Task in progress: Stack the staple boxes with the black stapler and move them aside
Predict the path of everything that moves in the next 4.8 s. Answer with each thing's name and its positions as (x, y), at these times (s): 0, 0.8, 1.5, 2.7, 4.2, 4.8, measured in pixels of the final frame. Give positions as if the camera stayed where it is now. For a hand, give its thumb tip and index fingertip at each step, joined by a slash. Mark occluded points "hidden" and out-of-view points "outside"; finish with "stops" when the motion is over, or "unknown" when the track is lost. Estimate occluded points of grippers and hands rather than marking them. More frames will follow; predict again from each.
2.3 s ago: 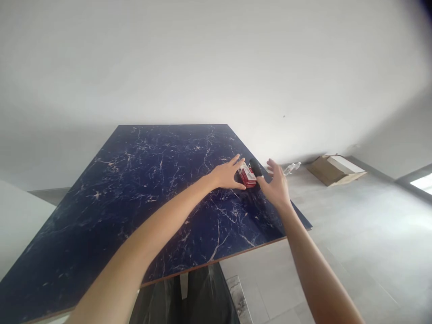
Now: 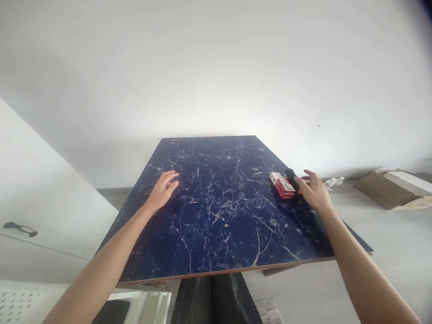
black stapler with orange button: (292, 178) (214, 175) (173, 179) (174, 180) (181, 188) (181, 188)
red and white staple box: (285, 184) (208, 182) (166, 183) (163, 179) (151, 183) (162, 169)
red and white staple box: (286, 193) (208, 191) (165, 190) (165, 184) stops
red and white staple box: (286, 196) (209, 194) (165, 194) (164, 193) hidden hidden
small white staple box: (275, 177) (206, 174) (170, 174) stops
left hand: (176, 182)/(179, 175) (186, 186)/(188, 181) (167, 182)/(165, 181) (158, 179)/(161, 178) (153, 177)/(154, 176) (157, 175)/(159, 166)

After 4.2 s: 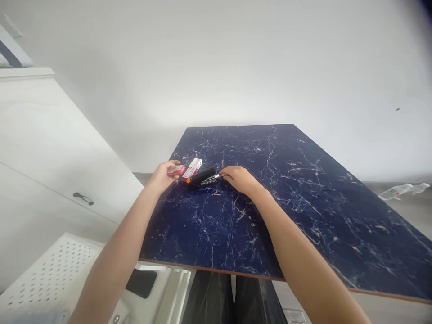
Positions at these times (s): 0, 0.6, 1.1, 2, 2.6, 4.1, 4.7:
red and white staple box: (176, 171) (187, 158) (197, 165) (204, 169) (206, 171) (200, 144) (208, 166)
left hand: (178, 165)/(179, 164) (182, 164)/(184, 155) (192, 167)/(193, 159) (196, 171)/(198, 164) (198, 176)/(199, 165) (203, 148)/(202, 146) (204, 158)/(210, 153)
right hand: (225, 176)/(217, 176) (228, 168)/(227, 167) (220, 164)/(219, 161) (219, 163)/(219, 165) (221, 167)/(221, 165) (235, 166)/(231, 164) (206, 181)/(211, 172)

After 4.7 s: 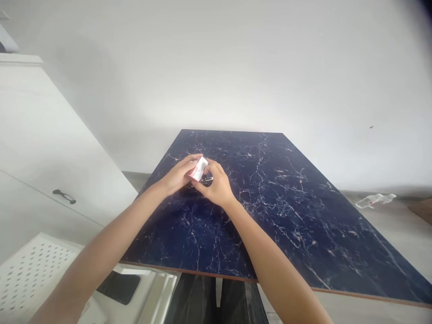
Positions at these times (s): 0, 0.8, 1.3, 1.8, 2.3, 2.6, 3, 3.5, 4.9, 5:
black stapler with orange button: (206, 179) (206, 179) (206, 179) (193, 184) (199, 175) (201, 175) (202, 174) (215, 184) (246, 182) (247, 189)
red and white staple box: (199, 168) (166, 161) (195, 194) (195, 194) (195, 194) (195, 194) (195, 186) (206, 194) (228, 204) (228, 204)
red and white staple box: (181, 174) (181, 174) (181, 174) (181, 172) (182, 177) (175, 182) (177, 188) (189, 203) (207, 214) (207, 214)
red and white staple box: hidden hidden hidden hidden hidden (184, 170) (187, 175) hidden (215, 197) (215, 197)
small white staple box: (189, 163) (189, 163) (189, 163) (189, 163) (189, 163) (189, 163) hidden hidden (212, 181) (212, 180)
left hand: (196, 161)/(202, 155) (164, 156)/(167, 158) (180, 167)/(183, 164) (184, 177)/(183, 171) (179, 182)/(184, 173) (179, 164)/(182, 160) (186, 162)/(193, 164) (200, 176)/(203, 173) (211, 191)/(213, 170) (207, 197)/(212, 171)
right hand: (196, 183)/(202, 174) (210, 174)/(208, 164) (216, 175)/(214, 165) (204, 184)/(199, 178) (209, 178)/(206, 170) (209, 179)/(210, 166) (199, 190)/(206, 163) (224, 171)/(228, 161) (248, 190)/(247, 170) (251, 186)/(251, 169)

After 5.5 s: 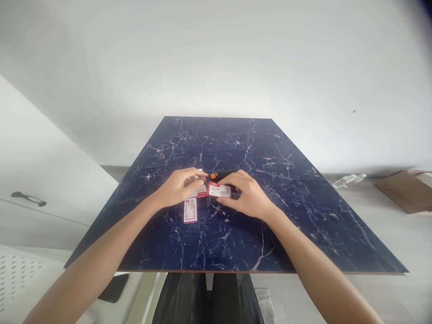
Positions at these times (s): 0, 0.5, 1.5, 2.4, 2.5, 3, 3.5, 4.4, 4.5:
red and white staple box: (219, 190) (218, 184) (206, 176) (208, 174) (207, 174) (212, 177) (216, 177) (218, 182) (217, 185)
strip of metal staples: hidden hidden (232, 177) (250, 167) (249, 174) hidden hidden hidden hidden
left hand: (203, 183)/(210, 176) (209, 187)/(214, 177) (201, 174)/(200, 171) (200, 173)/(201, 170) (200, 173)/(200, 170) (205, 178)/(205, 174) (208, 179)/(210, 172) (223, 197)/(219, 183) (222, 196)/(217, 184)
right hand: (221, 199)/(219, 187) (225, 190)/(224, 176) (235, 177)/(232, 174) (254, 166)/(250, 160) (251, 167)/(247, 168) (235, 176)/(234, 185) (235, 176)/(229, 182) (230, 180)/(233, 189) (229, 181)/(233, 191)

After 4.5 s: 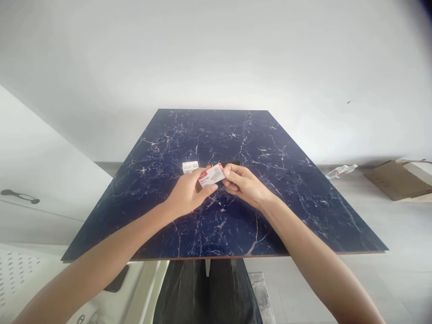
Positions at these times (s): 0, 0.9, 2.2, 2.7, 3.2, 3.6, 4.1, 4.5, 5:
black stapler with orange button: (228, 166) (224, 168) stops
red and white staple box: (212, 176) (215, 194) stops
strip of metal staples: hidden hidden hidden (241, 181) (233, 191) (233, 189) hidden hidden hidden
left hand: (216, 185)/(211, 174) (208, 165)/(208, 166) (208, 176)/(208, 167) (204, 174)/(205, 166) stops
right hand: (222, 169)/(227, 180) (250, 166)/(244, 161) (266, 161)/(260, 163) (251, 166)/(246, 161) (236, 194)/(234, 194) (238, 189)/(236, 184) (242, 170)/(241, 170) (237, 170)/(237, 171) (252, 181)/(251, 177)

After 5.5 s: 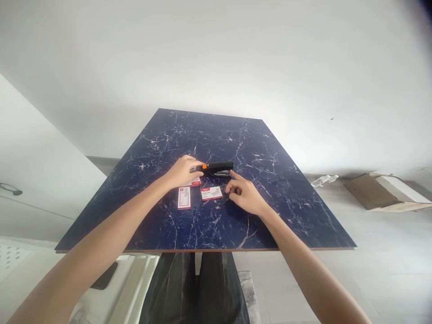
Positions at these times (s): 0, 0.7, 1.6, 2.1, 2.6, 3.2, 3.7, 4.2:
red and white staple box: (211, 193) (209, 195) (185, 176) (186, 198) (209, 176) (213, 175) stops
red and white staple box: (184, 197) (184, 197) (184, 197) (185, 207) (207, 184) (213, 186) stops
red and white staple box: (194, 183) (194, 183) (194, 183) (190, 203) (210, 181) (213, 183) stops
small white staple box: hidden (184, 168) (182, 167) (183, 168) (183, 165) (183, 165) (183, 165) (203, 158)
left hand: (202, 173)/(204, 166) (187, 173)/(192, 166) (175, 156)/(182, 155) (177, 157)/(183, 157) (196, 183)/(198, 181) (213, 188)/(210, 177) (211, 181)/(201, 179) (203, 161)/(199, 157)
right hand: (232, 196)/(228, 195) (214, 190)/(223, 194) (182, 181)/(194, 175) (186, 209)/(184, 194) (207, 190)/(209, 174) (221, 172)/(228, 173) stops

